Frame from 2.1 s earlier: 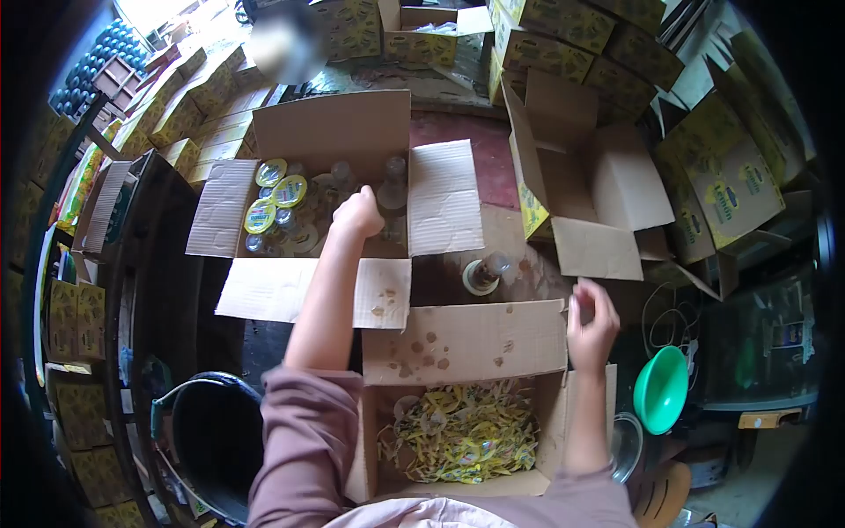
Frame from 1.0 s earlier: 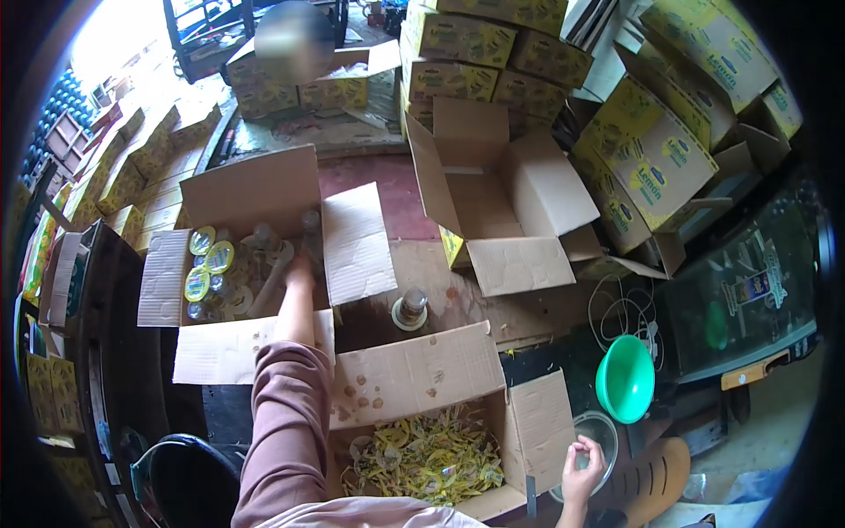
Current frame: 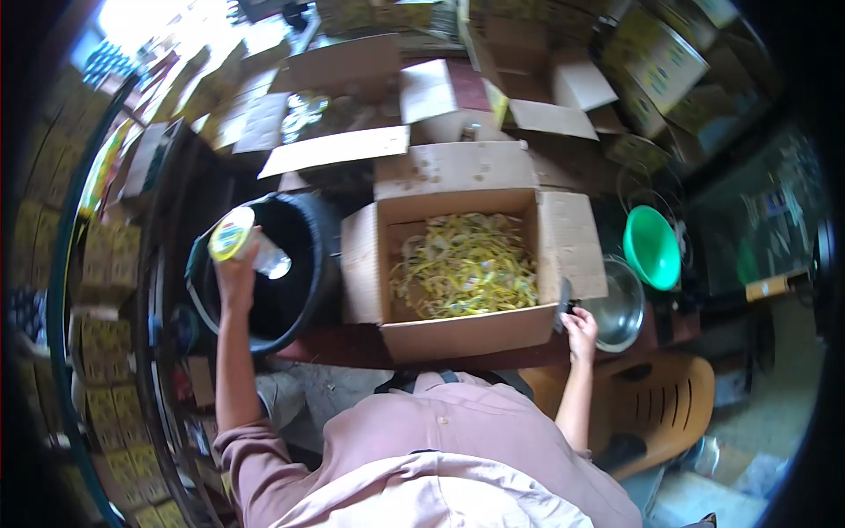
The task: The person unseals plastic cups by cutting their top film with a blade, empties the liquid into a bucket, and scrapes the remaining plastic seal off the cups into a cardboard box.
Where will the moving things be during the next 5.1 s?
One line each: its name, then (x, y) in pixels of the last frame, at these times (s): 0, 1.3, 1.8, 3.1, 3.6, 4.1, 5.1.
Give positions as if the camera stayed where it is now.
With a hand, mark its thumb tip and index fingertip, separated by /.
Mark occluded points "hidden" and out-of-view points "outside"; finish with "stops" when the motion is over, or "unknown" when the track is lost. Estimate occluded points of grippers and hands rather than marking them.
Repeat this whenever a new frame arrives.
clear plastic cup with yellow seal: (247, 243) (241, 264) (240, 265) (243, 270) (243, 272) (245, 273) (259, 283)
flat metal blade: (565, 298) (229, 262) (226, 260) (238, 272) (238, 272) (248, 268) (356, 273)
left hand: (255, 241)/(243, 221) (259, 276)/(235, 246) (258, 275)/(235, 247) (259, 288)/(246, 254) (258, 291)/(246, 257) (260, 291)/(249, 258) (271, 295)/(263, 262)
right hand: (563, 316)/(573, 307) (254, 274)/(233, 262) (252, 274)/(228, 262) (259, 266)/(236, 274) (259, 261)/(233, 276) (265, 262)/(249, 271) (385, 289)/(362, 277)

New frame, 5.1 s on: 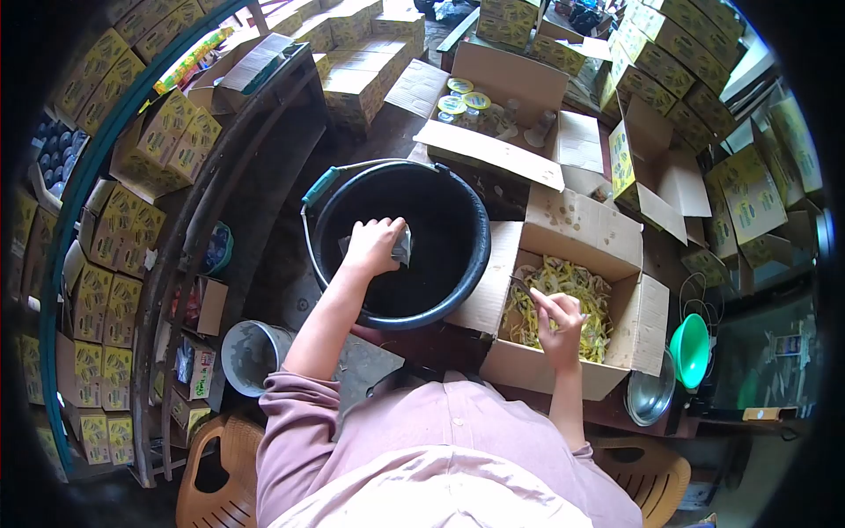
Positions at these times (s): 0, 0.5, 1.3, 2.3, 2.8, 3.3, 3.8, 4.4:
clear plastic cup with yellow seal: (385, 247) (381, 256) (377, 269) (388, 230) (380, 204) (402, 196) (398, 252) (417, 201)
flat metal blade: (524, 285) (533, 325) (557, 353) (556, 335) (573, 339) (630, 360) (649, 373) (674, 377)
left hand: (393, 265)/(401, 227) (383, 271)/(393, 250) (378, 286)/(376, 267) (384, 246)/(400, 217) (381, 215)/(382, 208) (399, 216)/(390, 167) (397, 286)/(384, 252) (421, 233)/(403, 160)
right hand: (543, 311)/(534, 292) (543, 343)/(544, 327) (561, 368)/(565, 355) (561, 351)/(565, 338) (575, 355)/(581, 342) (630, 374)/(637, 363) (648, 385)/(655, 375) (668, 390)/(684, 380)

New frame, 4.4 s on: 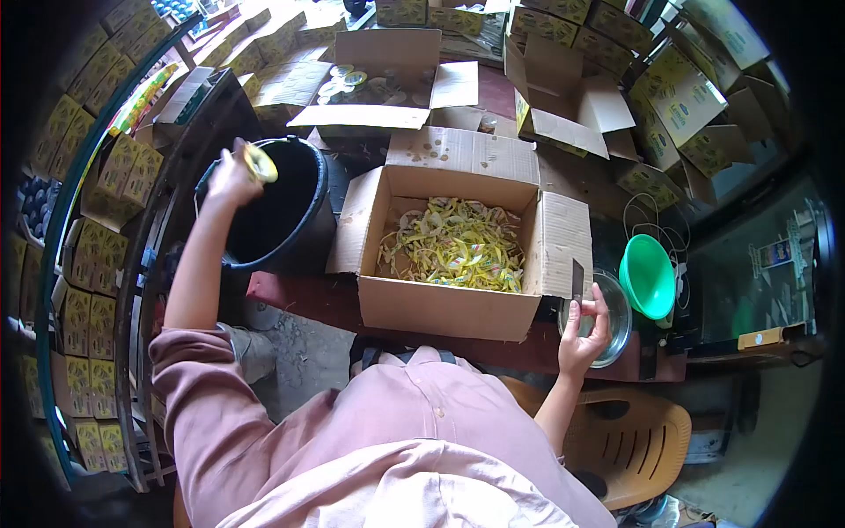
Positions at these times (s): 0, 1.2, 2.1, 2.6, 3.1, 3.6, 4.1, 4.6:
clear plastic cup with yellow seal: (252, 165) (329, 145) (467, 211) (474, 213) (475, 217) (476, 234) (466, 248) (473, 217)
flat metal blade: (577, 284) (545, 237) (487, 201) (493, 211) (507, 203) (504, 215) (500, 209) (506, 190)
left hand: (259, 189)/(237, 138) (335, 148)/(331, 126) (476, 242)/(459, 180) (475, 244)/(467, 188) (470, 244)/(469, 196) (467, 267)/(485, 236) (446, 247)/(492, 257) (477, 244)/(468, 188)
right hand: (575, 303)/(592, 285) (538, 256)/(553, 235) (518, 220)/(510, 200) (524, 229)/(515, 208) (520, 218)/(510, 187) (507, 229)/(507, 200) (491, 228)/(492, 218) (501, 208)/(492, 194)

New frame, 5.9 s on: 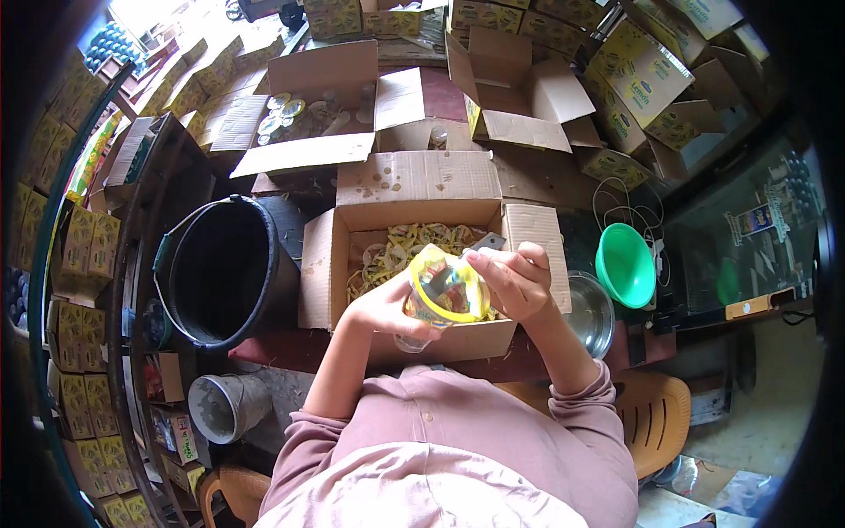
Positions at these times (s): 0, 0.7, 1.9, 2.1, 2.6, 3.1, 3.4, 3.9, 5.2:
clear plastic cup with yellow seal: (440, 294) (417, 302) (380, 274) (364, 281) (365, 268) (369, 267) (371, 271) (373, 274) (368, 236)
flat metal blade: (467, 260) (431, 266) (470, 231) (465, 233) (445, 242) (397, 276) (399, 270) (399, 277) (451, 227)
left hand: (432, 334)/(458, 277) (410, 350)/(437, 301) (392, 321)/(395, 245) (376, 334)/(383, 247) (377, 323)/(377, 236) (383, 304)/(363, 227) (385, 307)/(361, 232) (388, 309)/(362, 236) (379, 278)/(357, 207)
right hand: (471, 273)/(470, 251) (442, 275)/(430, 252) (485, 251)/(482, 236) (477, 245)/(471, 230) (466, 255)/(458, 241) (435, 291)/(422, 269) (435, 279)/(419, 269) (431, 284)/(417, 275) (450, 247)/(453, 231)

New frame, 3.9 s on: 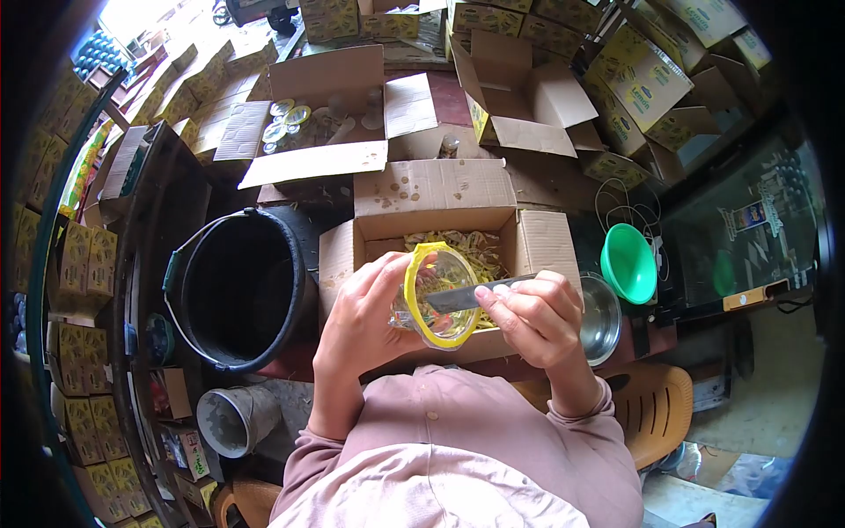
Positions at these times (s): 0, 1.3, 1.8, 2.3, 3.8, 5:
clear plastic cup with yellow seal: (436, 296) (422, 257) (426, 257) (429, 259) (423, 262) (437, 276)
flat metal blade: (462, 298) (497, 245) (482, 252) (482, 248) (473, 267) (489, 254)
left hand: (450, 328)/(424, 259) (434, 297)/(408, 228) (439, 291)/(410, 243) (449, 294)/(410, 239) (440, 300)/(443, 274) (448, 317)/(436, 253)
right hand: (490, 302)/(483, 296) (496, 264)/(500, 249) (478, 272)/(486, 254) (480, 270)/(486, 251) (468, 279)/(475, 266) (483, 276)/(489, 260)

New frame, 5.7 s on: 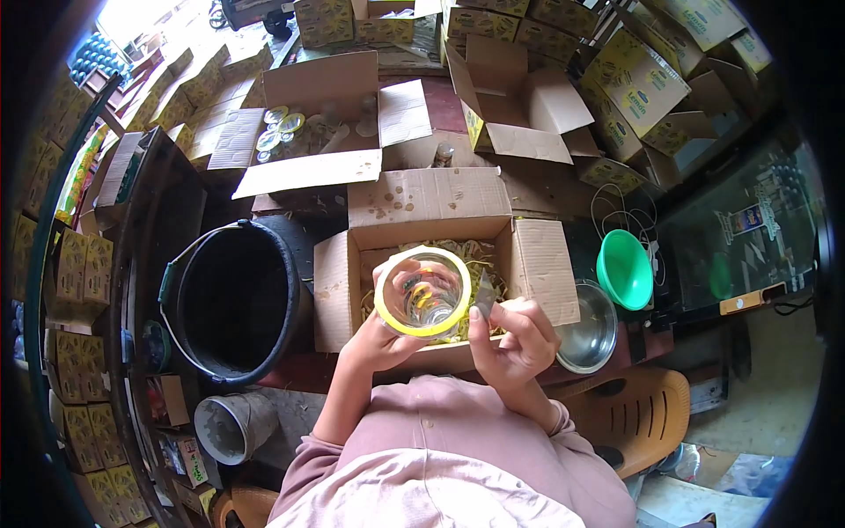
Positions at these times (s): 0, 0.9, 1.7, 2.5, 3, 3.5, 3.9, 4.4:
flat metal blade: (485, 294) (480, 281) (491, 278) (486, 276) (484, 277) (483, 290) (483, 284) (482, 277)
left hand: (432, 330)/(419, 276) (439, 331)/(404, 271) (440, 340)/(426, 273) (446, 338)/(411, 268) (442, 341)/(413, 272) (447, 335)/(425, 273) (444, 340)/(428, 277) (441, 310)/(417, 249)
right hand: (476, 311)/(485, 304) (473, 303)/(481, 286) (481, 301)/(490, 292) (481, 298)/(486, 284) (476, 299)/(483, 286) (474, 314)/(483, 305) (475, 308)/(483, 298) (474, 300)/(482, 293)

